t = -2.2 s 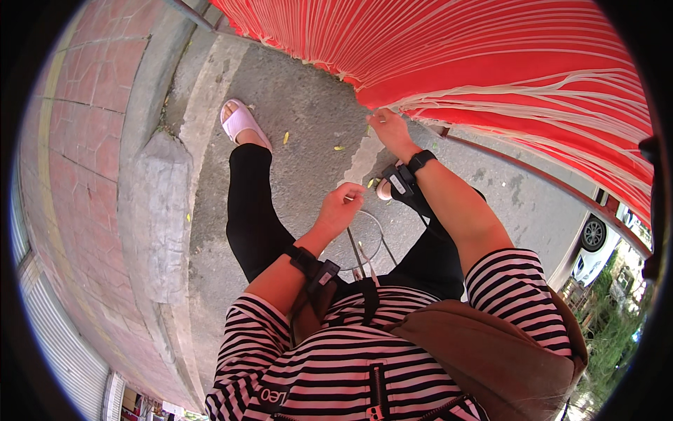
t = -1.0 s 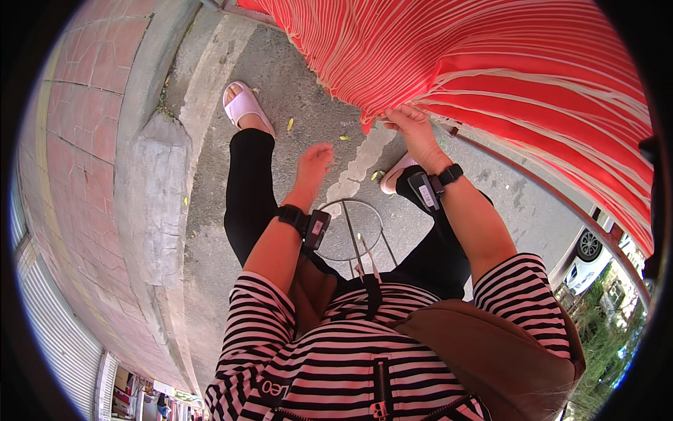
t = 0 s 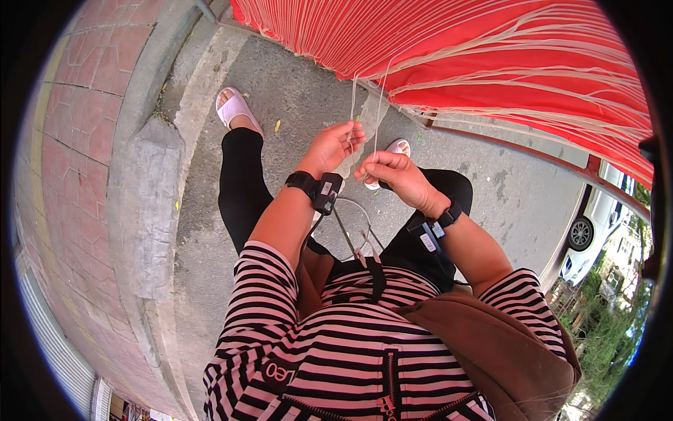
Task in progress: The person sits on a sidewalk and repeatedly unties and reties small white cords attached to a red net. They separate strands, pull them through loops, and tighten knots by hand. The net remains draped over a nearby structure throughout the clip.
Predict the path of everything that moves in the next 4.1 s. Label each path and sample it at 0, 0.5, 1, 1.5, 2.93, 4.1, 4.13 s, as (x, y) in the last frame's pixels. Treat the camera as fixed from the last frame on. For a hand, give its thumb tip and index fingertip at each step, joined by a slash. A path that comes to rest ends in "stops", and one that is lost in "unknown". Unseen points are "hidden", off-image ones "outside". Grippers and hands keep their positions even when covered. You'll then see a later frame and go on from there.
white cord bundle: (352, 105) (332, 120) (388, 164) (450, 213) (425, 204) (357, 155) (367, 160)
single thin white cord: (379, 116) (403, 143) (469, 200) (454, 186) (424, 221) (423, 188) (412, 176)
left hand: (347, 121)/(357, 126) (315, 158)/(324, 158) (369, 215)/(380, 202) (423, 264)/(433, 242) (404, 253)/(408, 233) (311, 224)/(316, 210) (323, 235)/(328, 220)
right hand: (370, 166)/(362, 173) (392, 220)/(382, 223) (462, 264)/(448, 269) (450, 233)/(447, 221) (415, 271)/(405, 268) (416, 270)/(409, 266) (404, 255)/(398, 250)

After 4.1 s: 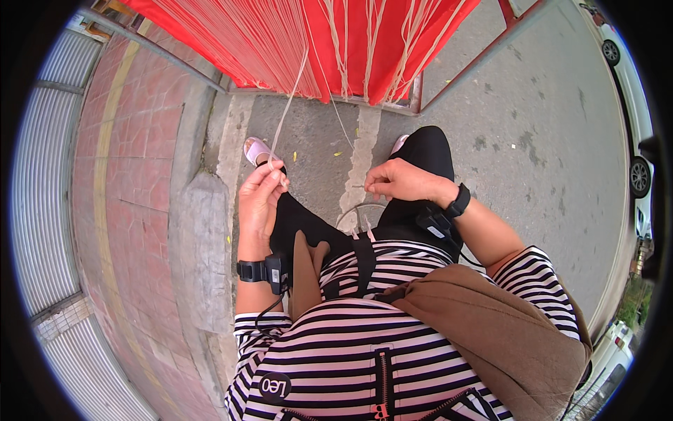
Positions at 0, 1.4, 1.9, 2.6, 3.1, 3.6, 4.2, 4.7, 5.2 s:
white cord bundle: (286, 114) (329, 133) (335, 132) (324, 136) stops
left hand: (276, 173)/(280, 164) (337, 188)/(339, 188) (332, 186)/(335, 187) (334, 186)/(335, 185) (330, 185)/(334, 185) (329, 181)/(335, 176) stops
right hand: (372, 192)/(369, 192) (340, 178)/(338, 181) (342, 178)/(339, 181) (341, 181)/(340, 182) (341, 180)/(340, 181) (341, 188)/(342, 189) (343, 188)/(344, 189) (344, 181)/(342, 184) (344, 181)/(342, 187)

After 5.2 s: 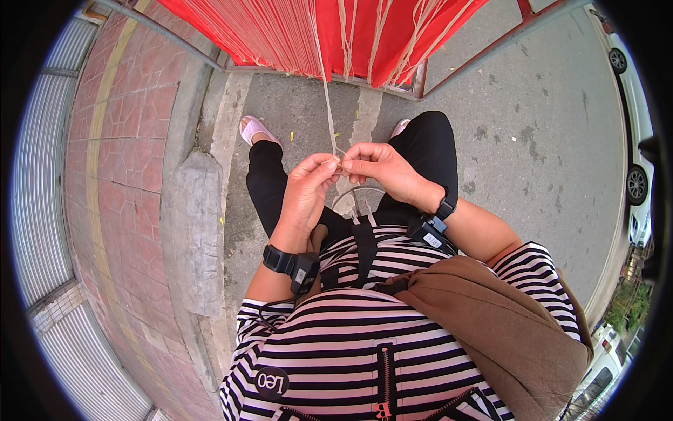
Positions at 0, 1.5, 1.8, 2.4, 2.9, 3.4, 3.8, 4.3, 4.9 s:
white cord bundle: (330, 116) (331, 119) (333, 118) (335, 113) (319, 108) (262, 78) (282, 81) (284, 86) (307, 102)
single thin white cord: hidden (348, 128) (350, 127) (357, 119) (383, 96) (424, 37) (477, 31) (375, 81) (350, 89)
left hand: (330, 161)/(335, 159) (309, 158)/(313, 155) (306, 159)/(310, 155) (300, 157)/(305, 154) (278, 161)/(282, 157) (233, 174)/(235, 171) (232, 181)/(233, 178) (241, 177)/(243, 173) (294, 171)/(298, 170)
right hand: (348, 162)/(345, 168) (375, 136)/(372, 143) (383, 134)/(378, 140) (393, 124)/(387, 135) (451, 120)/(441, 129) (555, 114)/(543, 118) (632, 184)/(622, 184) (469, 146)/(465, 151) (379, 137)/(382, 135)

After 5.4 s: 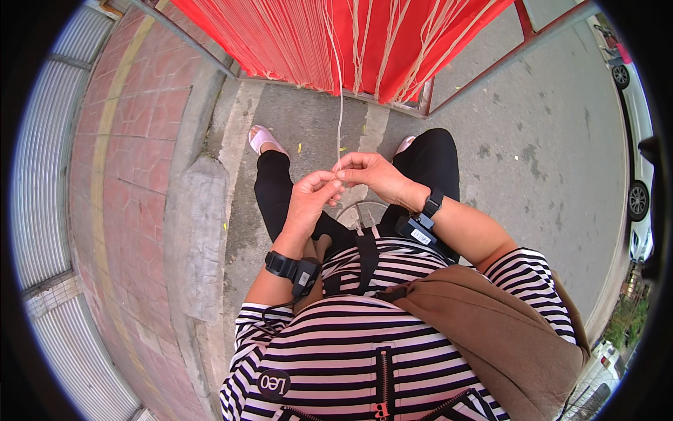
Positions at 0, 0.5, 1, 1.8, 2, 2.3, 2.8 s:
white cord bundle: (341, 116) (349, 114) (260, 88) (335, 122) (340, 127) (338, 133) (351, 108)
single thin white cord: hidden (363, 139) (430, 70) (359, 111) (367, 110) hidden hidden
left hand: (338, 180)/(341, 179) (295, 169)/(303, 169) (252, 175)/(257, 175) (305, 184)/(309, 186) (330, 189)/(334, 193) (355, 192)/(356, 198) (346, 174)/(349, 167)
right hand: (339, 172)/(336, 173) (375, 169)/(368, 170) (545, 169)/(534, 169) (394, 160)/(393, 158) (388, 155)/(391, 151) (369, 160)/(366, 155) (380, 141)/(373, 146)

